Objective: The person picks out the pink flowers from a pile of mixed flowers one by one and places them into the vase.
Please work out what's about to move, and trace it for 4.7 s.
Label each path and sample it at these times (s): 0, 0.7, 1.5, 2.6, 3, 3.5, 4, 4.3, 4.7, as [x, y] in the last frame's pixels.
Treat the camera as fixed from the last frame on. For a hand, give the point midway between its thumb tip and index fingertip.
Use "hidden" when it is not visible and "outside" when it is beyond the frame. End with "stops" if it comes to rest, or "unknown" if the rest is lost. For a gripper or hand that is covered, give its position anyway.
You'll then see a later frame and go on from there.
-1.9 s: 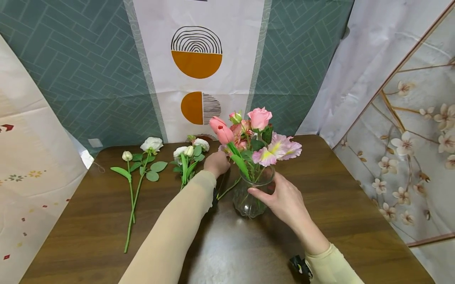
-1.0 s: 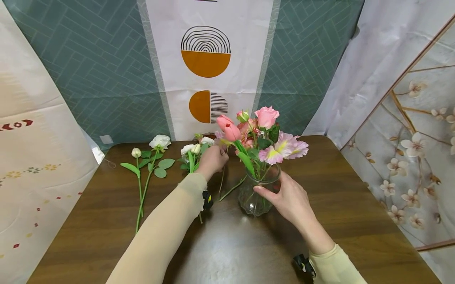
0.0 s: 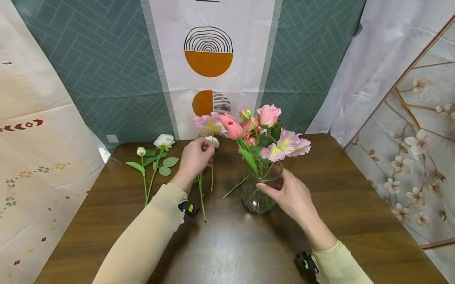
pink and yellow iris flower: [210, 125] [202, 117] [186, 100] [239, 111] [245, 114] [250, 117] [252, 118] [260, 118] [280, 109]
left hand: [211, 148] [203, 145] [189, 133] [237, 152] [243, 155] [245, 157] [246, 159] [242, 158] [234, 167]
right hand: [263, 179] [263, 180] [272, 179] [260, 172] [250, 169] [245, 169] [245, 170] [252, 167] [265, 159]

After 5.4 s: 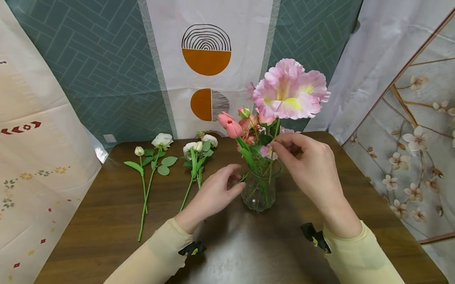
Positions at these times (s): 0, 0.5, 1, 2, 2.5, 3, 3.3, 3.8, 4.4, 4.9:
pink and yellow iris flower: [288, 95] [274, 100] [260, 114] [258, 141] [262, 149] [263, 145] [261, 146] [267, 155] [265, 150] [258, 153]
left hand: [241, 177] [248, 178] [251, 176] stops
right hand: [272, 145] [267, 142] [262, 150] [267, 168] [272, 169] [267, 165] [267, 164] [273, 167] [273, 169] [266, 168]

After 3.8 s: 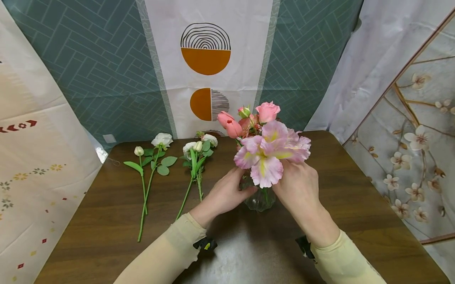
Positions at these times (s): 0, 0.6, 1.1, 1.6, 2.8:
pink and yellow iris flower: [267, 155] [265, 150] [258, 153] [258, 159] [257, 164]
right hand: [273, 167] [272, 169] [265, 168] [266, 170] [264, 174]

